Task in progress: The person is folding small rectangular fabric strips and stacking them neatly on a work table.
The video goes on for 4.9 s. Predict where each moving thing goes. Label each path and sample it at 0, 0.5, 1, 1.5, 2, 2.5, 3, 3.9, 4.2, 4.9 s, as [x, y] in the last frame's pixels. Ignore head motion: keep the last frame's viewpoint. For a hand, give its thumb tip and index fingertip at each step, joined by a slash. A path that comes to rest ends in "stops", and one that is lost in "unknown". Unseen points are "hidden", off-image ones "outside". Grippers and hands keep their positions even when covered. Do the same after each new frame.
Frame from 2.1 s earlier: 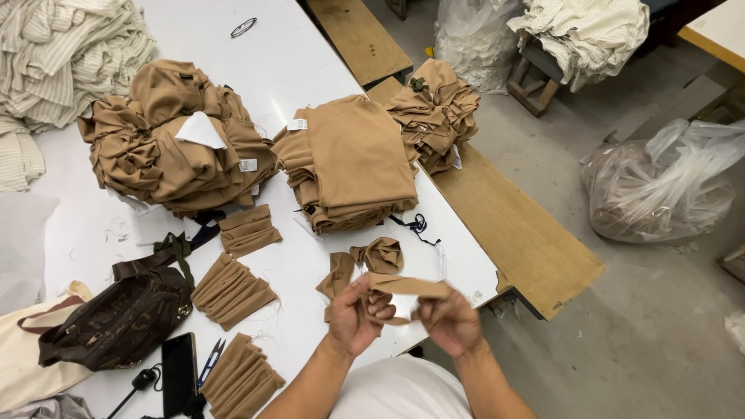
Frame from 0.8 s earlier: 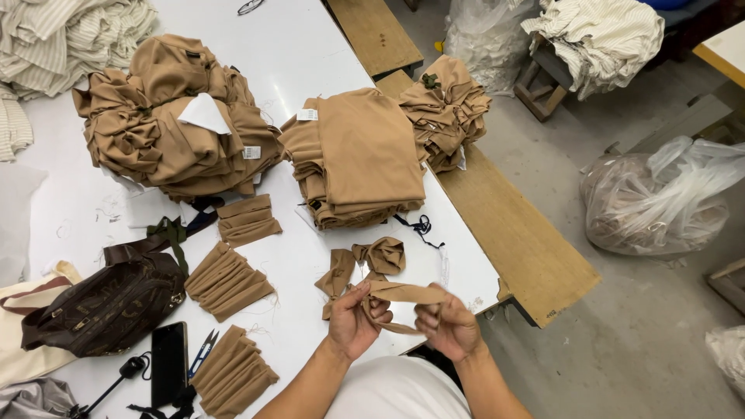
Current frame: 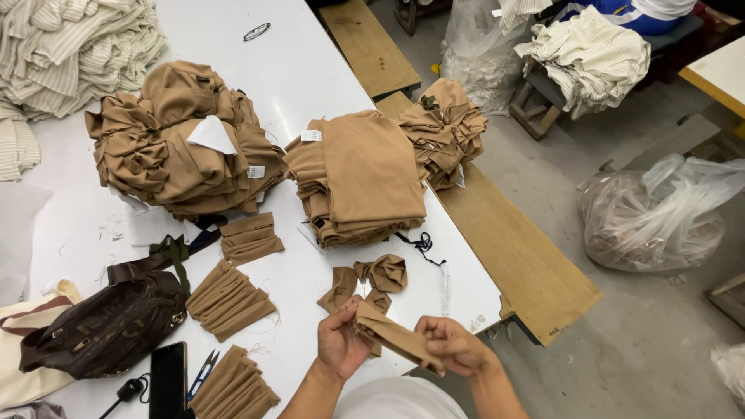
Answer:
tan fabric band: [396, 335] [413, 331] [394, 344] [397, 332] [384, 322] [363, 350] [362, 335] [337, 353] [329, 338] [343, 328]
left hand: [357, 308]/[353, 312] [398, 328]/[387, 337] [375, 317]/[367, 335] [380, 304]/[374, 317] [357, 286]/[351, 302] [350, 317]/[338, 331] [335, 330]/[341, 336] [323, 322]/[315, 332] [314, 318]/[307, 332] [309, 310]/[304, 324]
right hand: [425, 347]/[419, 341] [437, 317]/[434, 317] [411, 348]/[410, 342] [413, 331]/[408, 324] [402, 322]/[396, 327] [382, 364]/[377, 351] [394, 321]/[401, 320] [403, 311]/[397, 309] [364, 343]/[359, 335] [390, 323]/[384, 329]

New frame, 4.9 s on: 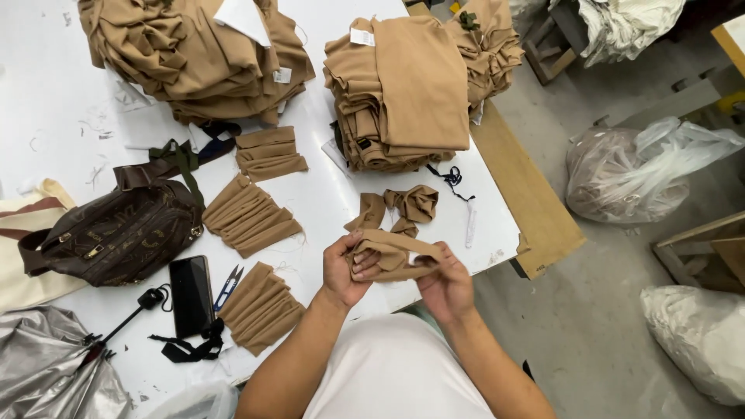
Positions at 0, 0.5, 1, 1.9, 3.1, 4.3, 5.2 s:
tan fabric band: [396, 253] [408, 249] [408, 244] [401, 247] [351, 276] [280, 178] [281, 167]
left hand: [362, 232]/[357, 246] [374, 245]/[369, 254] [367, 243]/[371, 239] [354, 243]/[357, 236] [325, 287]/[318, 265] [248, 185]/[248, 172] [263, 226]/[255, 219]
right hand: [441, 251]/[434, 256] [458, 241]/[458, 218] [456, 240]/[452, 225] [445, 247]/[438, 237] [379, 273]/[377, 258] [306, 171]/[304, 156] [357, 224]/[357, 213]

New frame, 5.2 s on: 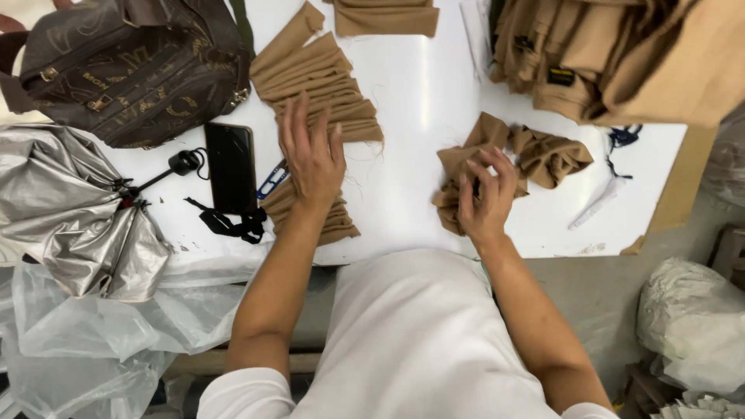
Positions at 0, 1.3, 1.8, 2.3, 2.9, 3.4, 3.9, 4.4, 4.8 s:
tan fabric band: [475, 142] [529, 240] [554, 315] [544, 305] [544, 299] [526, 275] [540, 260] [521, 288] [497, 287]
left hand: [339, 125]/[330, 108] [540, 233]/[534, 217] [548, 312]/[540, 289] [541, 270]/[544, 266] [522, 254]/[525, 256] [513, 260]/[515, 219] [482, 236]/[486, 224] [477, 244]/[473, 240] [470, 273]/[466, 253]
right hand: [464, 172]/[472, 159] [541, 247]/[544, 224] [602, 291]/[581, 300] [570, 293]/[557, 281] [558, 290]/[544, 291] [545, 264]/[538, 261] [586, 262]/[587, 248] [563, 285]/[558, 293] [515, 292]/[529, 287]

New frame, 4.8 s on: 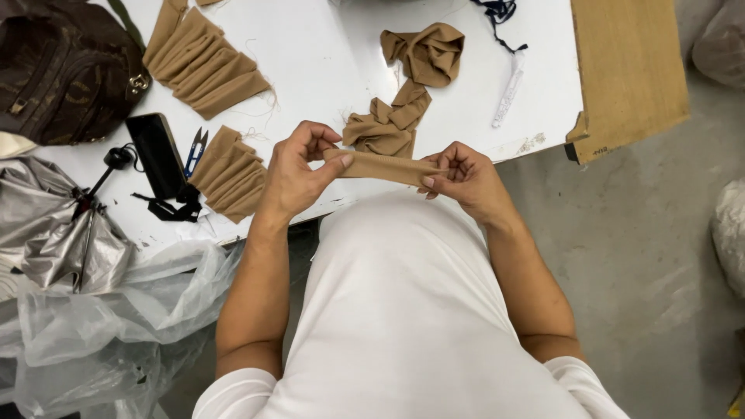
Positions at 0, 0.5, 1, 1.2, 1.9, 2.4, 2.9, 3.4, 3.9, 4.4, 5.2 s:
tan fabric band: [382, 168] [321, 150] [260, 145] [257, 139] [238, 96] [243, 94] stops
tan fabric band: [375, 135] [375, 135] [375, 135] [375, 135] [375, 135] [375, 135] [383, 135] [344, 136] [398, 148] [393, 143] [366, 144]
tan fabric band: hidden hidden hidden hidden hidden hidden [367, 111] [273, 47] [343, 65] [384, 98] [384, 98]
left hand: [347, 159]/[335, 137] [295, 158]/[276, 129] [226, 155]/[216, 144] [222, 148]/[207, 136] [216, 118]/[205, 102] [226, 113]/[222, 104] [358, 122]/[361, 120] [333, 106]/[348, 111] [355, 93]/[356, 91] [356, 122]/[358, 127] [354, 148]/[359, 113]
right hand: [424, 182]/[439, 173] [357, 143]/[365, 120] [303, 128]/[298, 119] [298, 121]/[299, 113] [273, 79]/[270, 64] [403, 124]/[400, 123] [418, 147]/[415, 138] [400, 141]/[378, 120] [430, 135]/[386, 112] [436, 155]/[418, 142] [417, 152]/[416, 143]

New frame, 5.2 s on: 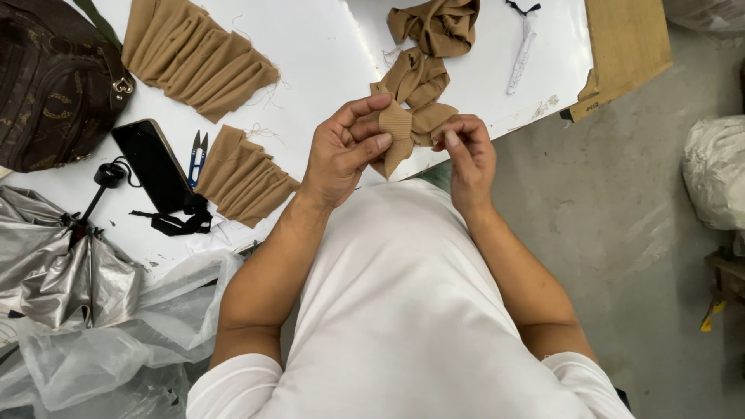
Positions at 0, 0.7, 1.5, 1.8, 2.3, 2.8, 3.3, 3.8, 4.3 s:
tan fabric band: [398, 134] [422, 139] [431, 148] [417, 163] [460, 154] [449, 118] [435, 132] [413, 163] [363, 155]
left hand: [387, 140]/[386, 103] [382, 124]/[410, 119] [370, 132]/[359, 137] [362, 147]/[355, 142] [419, 183]/[419, 146] [386, 145]/[372, 119] [372, 141]/[364, 124] [377, 164]/[352, 155] [330, 163]/[310, 145]
right hand: [448, 136]/[443, 126] [494, 124]/[477, 140] [508, 150]/[494, 167] [478, 162]/[465, 174] [517, 114]/[496, 129] [506, 108]/[505, 115] [485, 111]/[483, 118] [451, 160]/[457, 156] [402, 149]/[399, 124]

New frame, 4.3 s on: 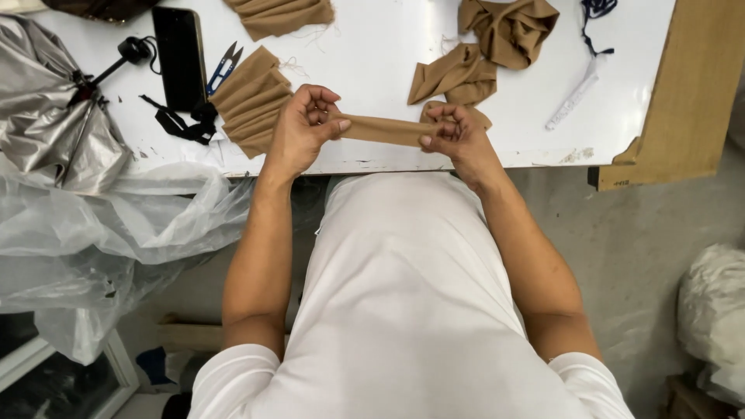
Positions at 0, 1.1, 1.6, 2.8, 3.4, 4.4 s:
tan fabric band: [382, 130] [289, 22] [297, 24] stops
tan fabric band: [456, 114] [456, 114] [456, 114] [456, 114] [466, 129] [502, 126]
left hand: [347, 124]/[335, 99] [240, 43]/[250, 23] [271, 63]/[272, 55] [395, 132]/[394, 125] [431, 115]/[422, 113] [480, 131]/[479, 135]
right hand: [421, 140]/[429, 116] [329, 7]/outside [380, 33]/[385, 20] [481, 137]/[492, 122] [512, 132]/[510, 136] [533, 119]/[517, 113]

